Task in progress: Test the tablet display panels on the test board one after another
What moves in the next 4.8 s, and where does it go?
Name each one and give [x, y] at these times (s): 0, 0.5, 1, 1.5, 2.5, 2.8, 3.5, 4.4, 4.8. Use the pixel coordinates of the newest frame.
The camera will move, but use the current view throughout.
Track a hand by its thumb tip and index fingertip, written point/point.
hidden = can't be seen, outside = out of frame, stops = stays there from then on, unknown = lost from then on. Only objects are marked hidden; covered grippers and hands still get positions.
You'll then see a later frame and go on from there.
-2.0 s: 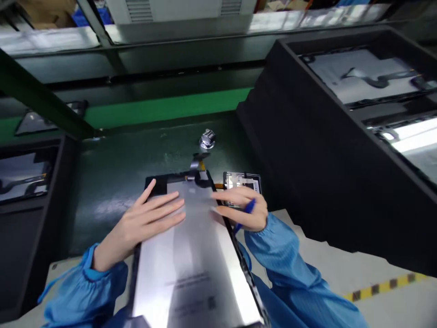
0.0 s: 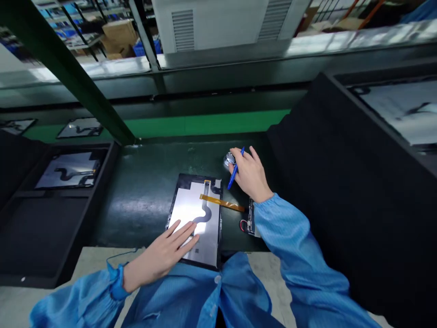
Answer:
tablet display panel: [196, 220] [172, 85] [139, 129] stops
tablet display panel: [70, 170] [70, 170] [70, 170] [70, 170] hidden hidden [201, 202] [204, 202] [205, 198]
blue pen: [236, 169] [244, 170] [249, 173] [235, 208] [239, 215] [240, 212] [264, 214] [252, 216] [252, 217]
orange flex cable: [223, 203] [223, 203] [223, 203] [218, 203] [220, 206] [220, 203] [247, 191] [231, 196] [229, 201]
left hand: [173, 251]/[199, 237] [164, 100]/[168, 94] [187, 133]/[186, 126] [70, 184]/[61, 187] unknown
right hand: [231, 163]/[227, 150] [236, 162]/[235, 151] [237, 166]/[236, 157] [220, 209]/[219, 195] [222, 211]/[224, 202] [223, 209]/[228, 204] [237, 202]/[243, 191] [228, 199]/[229, 200] [226, 201]/[229, 203]

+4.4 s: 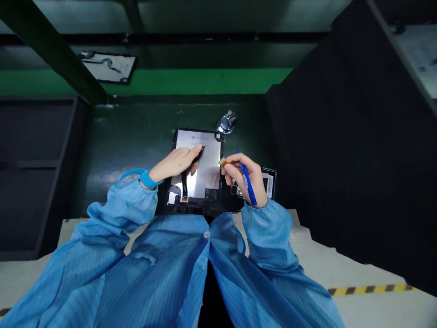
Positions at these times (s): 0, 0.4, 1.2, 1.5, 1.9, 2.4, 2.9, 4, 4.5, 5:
tablet display panel: [197, 169] [198, 165] [198, 165] [198, 165] [198, 165] [197, 168] [197, 167] [165, 154] [176, 164] [188, 172]
blue pen: [247, 180] [248, 181] [247, 182] [245, 183] [238, 187] [220, 209] [214, 207] hidden [273, 190] [278, 199]
orange flex cable: [225, 163] [222, 168] [223, 172] stops
clear protective film: hidden hidden hidden hidden hidden hidden hidden [165, 154] [177, 163] [188, 172]
left hand: [204, 147]/[194, 171] [217, 166]/[210, 174] [213, 166]/[215, 169] [218, 169]/[217, 171] [214, 169]/[216, 172] [174, 177]/[169, 174] [174, 176]/[169, 176] [146, 162]/[157, 165] unknown
right hand: [223, 164]/[224, 166] [222, 166]/[223, 169] [221, 168]/[224, 172] [220, 166]/[223, 172] [220, 169]/[220, 173] [190, 188]/[202, 199] [189, 189]/[197, 201] unknown

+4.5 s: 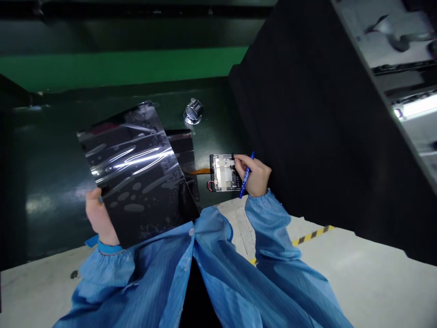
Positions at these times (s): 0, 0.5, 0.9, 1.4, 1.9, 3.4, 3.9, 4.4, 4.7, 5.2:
tablet display panel: [141, 169] [157, 176] [169, 182] [177, 187] [184, 193] [199, 194] [196, 202] [202, 200] [201, 202] [196, 198]
blue pen: [247, 175] [252, 185] [208, 220] [258, 180] hidden [277, 151] [251, 140] [238, 132] [239, 135] [242, 136]
clear protective film: [141, 169] [157, 177] [169, 182] [177, 187] hidden [176, 218] [91, 158] [116, 147] [116, 146] [109, 147]
right hand: [237, 159]/[232, 157] [239, 163]/[235, 160] [190, 195]/[192, 182] [237, 149]/[230, 143] unknown

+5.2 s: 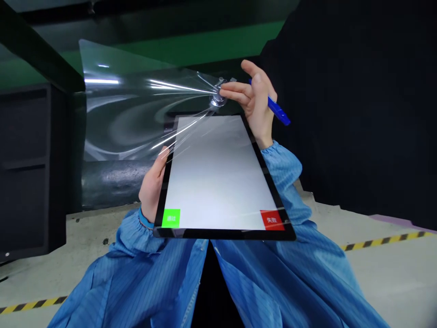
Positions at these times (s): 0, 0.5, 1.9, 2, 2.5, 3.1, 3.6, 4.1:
tablet display panel: [218, 175] [203, 153] [187, 156] [186, 156] [197, 185] [190, 165] stops
blue pen: [274, 108] [285, 139] [272, 157] [272, 167] [263, 144] [276, 149] [246, 161] [256, 139]
orange flex cable: hidden hidden [232, 152] [232, 152] [233, 128] [244, 142] [221, 156] [229, 131]
clear protective film: [147, 118] [203, 151] [187, 156] [186, 156] hidden hidden hidden hidden
left hand: [163, 157]/[163, 148] [168, 150]/[183, 151] unknown
right hand: [258, 68]/[241, 65] [240, 111]/[237, 95] [264, 143]/[256, 142] [255, 144]/[249, 141] [232, 142]/[239, 125] [245, 142]/[257, 139] [221, 156]/[232, 151] [228, 121]/[232, 115]

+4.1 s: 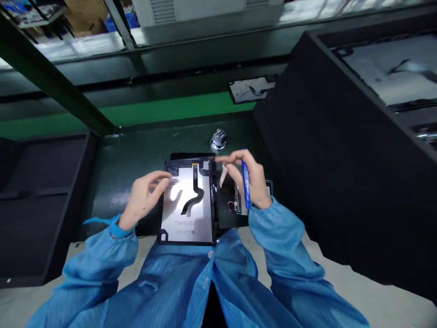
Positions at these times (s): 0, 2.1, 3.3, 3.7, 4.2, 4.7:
tablet display panel: [191, 156] [156, 182] [194, 183] stops
blue pen: [246, 185] [274, 198] [244, 204] [241, 210] stops
orange flex cable: [224, 173] [248, 177] [224, 185] [220, 190] [221, 194] [220, 197]
left hand: [175, 181]/[176, 185] [156, 216]/[149, 197] [203, 166]/[203, 191] [206, 183]/[201, 190] [207, 187]/[204, 190] [209, 192]/[210, 197]
right hand: [222, 168]/[225, 163] [251, 171]/[243, 175] [219, 186]/[216, 187] [212, 190]/[211, 194] [211, 194]/[214, 198] [209, 195]/[215, 201]

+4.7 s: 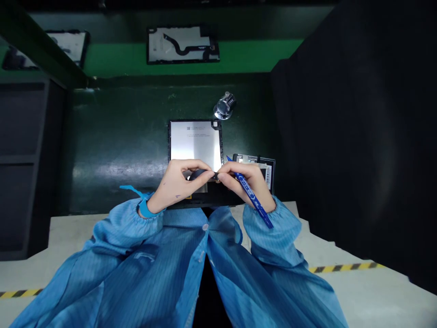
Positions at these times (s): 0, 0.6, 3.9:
tablet display panel: [196, 159] [193, 161] [191, 175]
blue pen: [251, 195] [271, 235] [282, 187]
orange flex cable: [220, 175] [226, 164] [226, 164]
left hand: [213, 171]/[213, 176] [174, 162]/[172, 144] [158, 178]/[162, 180]
right hand: [215, 175]/[219, 182] [238, 183]/[232, 184] [276, 165]/[274, 152]

